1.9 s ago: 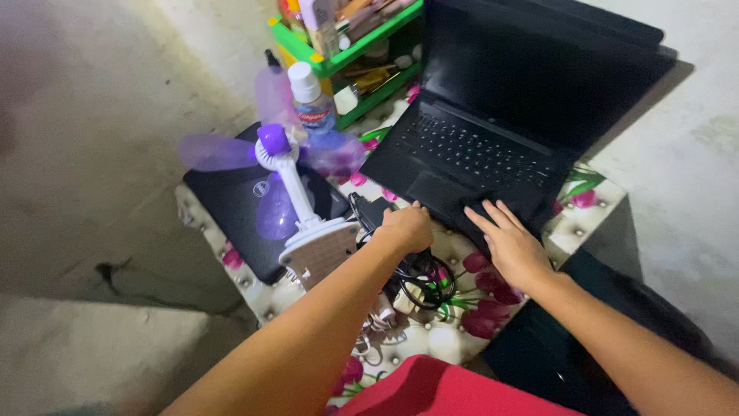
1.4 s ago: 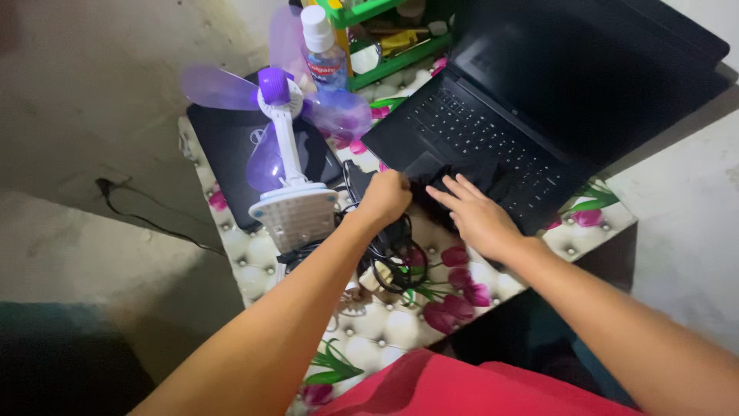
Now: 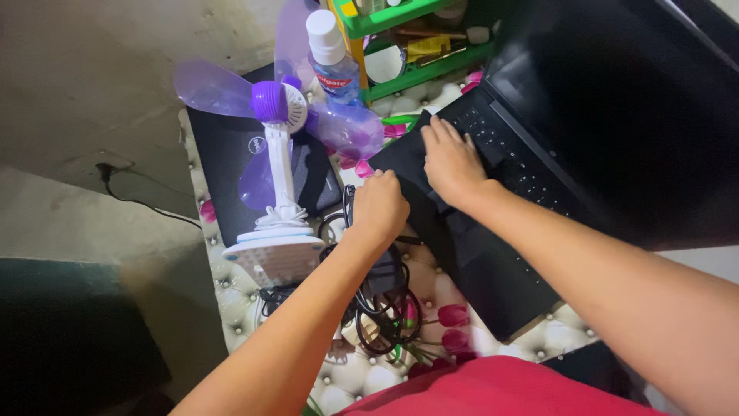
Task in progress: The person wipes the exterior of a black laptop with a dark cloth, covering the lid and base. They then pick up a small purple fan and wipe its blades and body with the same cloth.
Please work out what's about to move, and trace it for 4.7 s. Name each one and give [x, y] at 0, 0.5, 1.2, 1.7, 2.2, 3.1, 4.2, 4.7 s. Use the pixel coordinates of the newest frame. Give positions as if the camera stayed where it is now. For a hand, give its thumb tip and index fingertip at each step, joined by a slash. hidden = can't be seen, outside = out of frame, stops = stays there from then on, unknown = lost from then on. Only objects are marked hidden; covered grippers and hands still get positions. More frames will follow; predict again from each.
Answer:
black HP laptop: [537, 162] [526, 132] [573, 173] [620, 291] outside hidden outside hidden
dark cloth: [445, 144] [457, 138] [486, 231] [588, 297] [586, 326] [526, 359] [580, 348] [717, 296]
left hand: [393, 197]/[389, 187] [401, 201]/[389, 192] [410, 205]/[391, 180] [431, 244]/[421, 202] [438, 273]/[433, 232] [426, 278]/[444, 238] [445, 270]/[442, 245] [464, 254]/[460, 240]
right hand: [428, 161]/[427, 131] [446, 144]/[453, 105] [463, 250]/[443, 213] [563, 304]/[595, 247] [580, 291]/[606, 238] [460, 336]/[454, 296] [581, 330]/[602, 293] outside

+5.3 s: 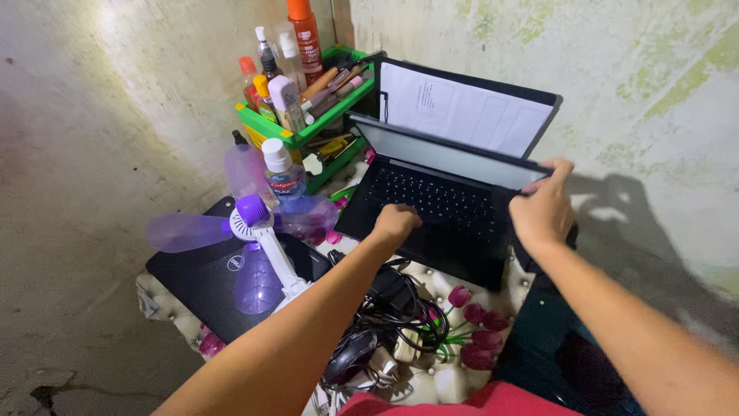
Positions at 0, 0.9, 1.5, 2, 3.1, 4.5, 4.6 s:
black HP laptop: [441, 185] [428, 241] [406, 204] stops
dark cloth: [533, 248] [491, 315] [482, 299] [472, 277] [459, 257] [517, 221] [512, 216]
black clipboard folder: [464, 110] [464, 110] [427, 182] [421, 178] [427, 186] [459, 140] [465, 129]
left hand: [419, 221]/[420, 215] [391, 235]/[394, 239] [376, 266]/[410, 260] [395, 223]/[396, 235] [398, 199]/[402, 210] [423, 221]/[429, 220] [422, 223]/[428, 222]
right hand: [524, 200]/[548, 165] [497, 297]/[495, 257] [484, 267]/[475, 258] [472, 234]/[476, 247] [466, 225]/[456, 229] [519, 170]/[529, 175] [523, 164]/[533, 168]

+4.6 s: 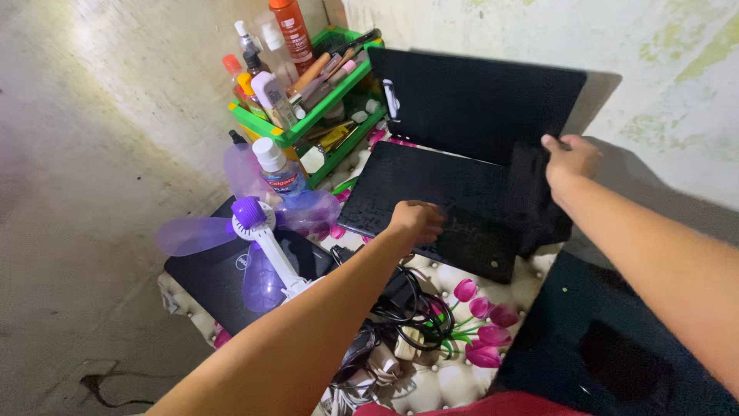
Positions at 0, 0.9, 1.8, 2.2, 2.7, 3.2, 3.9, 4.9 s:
dark cloth: [533, 199] [529, 193] [472, 227] [421, 235] [394, 222] [390, 169] [416, 183] [455, 244]
black clipboard folder: [473, 106] [458, 93] [453, 96] stops
left hand: [432, 212]/[438, 209] [428, 213]/[432, 214] [400, 220]/[396, 203] [388, 221]/[372, 206] [374, 212]/[362, 196] [370, 236]/[369, 209] stops
right hand: [545, 139]/[557, 143] [526, 123]/[533, 154] [445, 220]/[460, 191] [412, 240]/[399, 213] [387, 224]/[369, 199] [384, 182]/[376, 157] [397, 191]/[403, 162] [450, 252]/[453, 222]

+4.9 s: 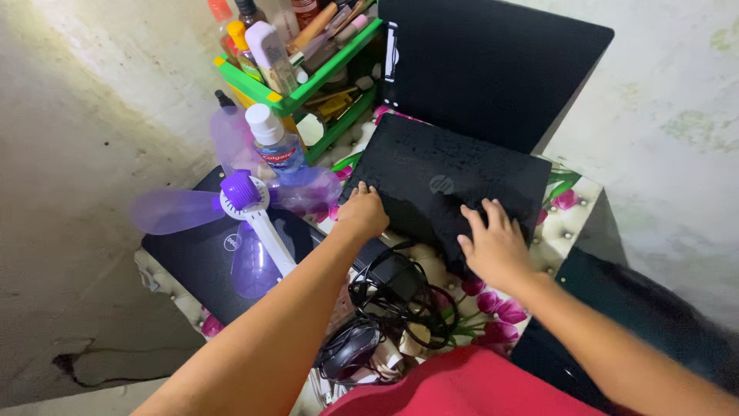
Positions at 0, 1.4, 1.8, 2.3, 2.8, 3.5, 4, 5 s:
black HP laptop: [445, 187] [445, 189] [452, 193] [455, 189] [448, 188] [450, 185] [454, 183] [459, 149]
dark cloth: [468, 231] [488, 225] [429, 199] [389, 216] [451, 223] [489, 246] [485, 232] [493, 160]
left hand: [379, 216]/[369, 185] [371, 220]/[372, 185] [373, 221]/[374, 193] [365, 206]/[364, 205] [381, 218]/[376, 218] [387, 181]/[375, 209] [400, 189]/[391, 220] [416, 131]/[414, 144]
right hand: [461, 239]/[467, 208] [481, 238]/[485, 199] [436, 216]/[412, 175] [391, 226]/[358, 200] [472, 246]/[432, 212] [498, 277]/[470, 225] [497, 269]/[469, 209] [529, 184]/[508, 143]

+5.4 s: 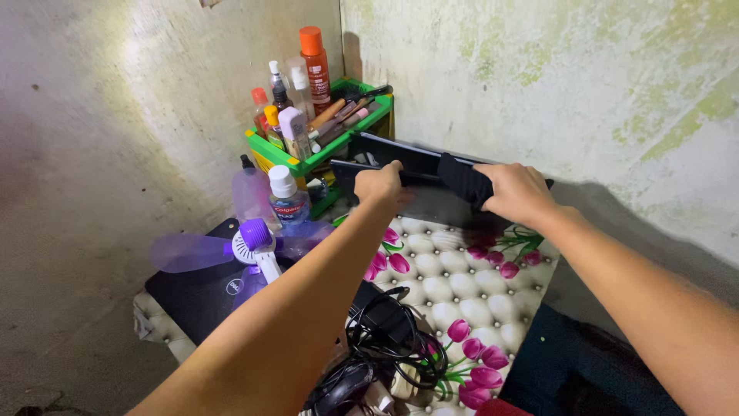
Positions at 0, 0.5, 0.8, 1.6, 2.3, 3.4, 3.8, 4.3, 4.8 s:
black HP laptop: [433, 199] [435, 187] [436, 181] [437, 196] [441, 193] [435, 190] [434, 192] [433, 194] [424, 190]
dark cloth: [464, 181] [465, 163] [462, 154] [459, 157] [494, 126] [491, 121] [498, 125] [497, 128] [412, 156]
black clipboard folder: [421, 156] [421, 156] [421, 156] [421, 156] [448, 120] [460, 122] [463, 121] [466, 123] [465, 130]
left hand: [401, 165]/[395, 183] [408, 183]/[395, 156] [408, 169]/[396, 150] [408, 175]/[394, 154] [376, 174]/[354, 151] [375, 172]/[354, 148] [376, 171]/[355, 148] [375, 170]/[354, 148] [350, 183]/[345, 151]
right hand: [485, 208]/[475, 169] [484, 193]/[474, 165] [473, 181]/[470, 148] [476, 187]/[464, 162] [480, 137]/[497, 106] [495, 124]/[499, 118] [495, 132]/[496, 115] [492, 124]/[491, 106] [400, 156]/[415, 137]

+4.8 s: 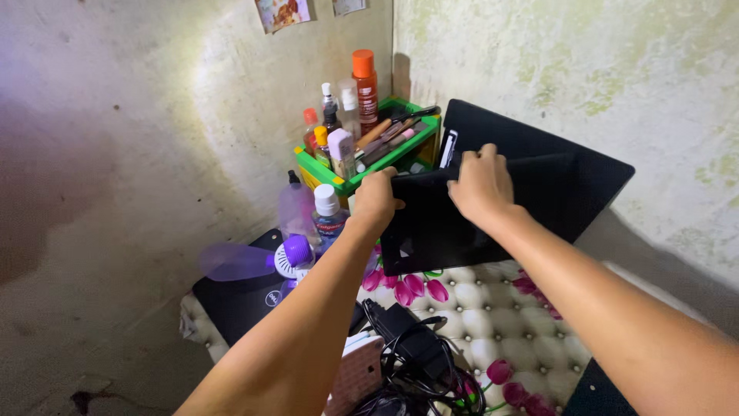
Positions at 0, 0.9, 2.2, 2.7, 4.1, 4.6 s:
dark cloth: [464, 185] [519, 202] [400, 218] [458, 210] [402, 253] [501, 214]
left hand: [397, 207]/[394, 174] [399, 217]/[398, 179] [388, 223]/[391, 184] [396, 225]/[388, 189] [401, 217]/[393, 179] [393, 222]/[394, 186]
right hand: [452, 184]/[468, 165] [518, 202]/[521, 161] [413, 232]/[399, 183] [445, 218]/[455, 178] [413, 213]/[401, 181] [490, 217]/[501, 176]

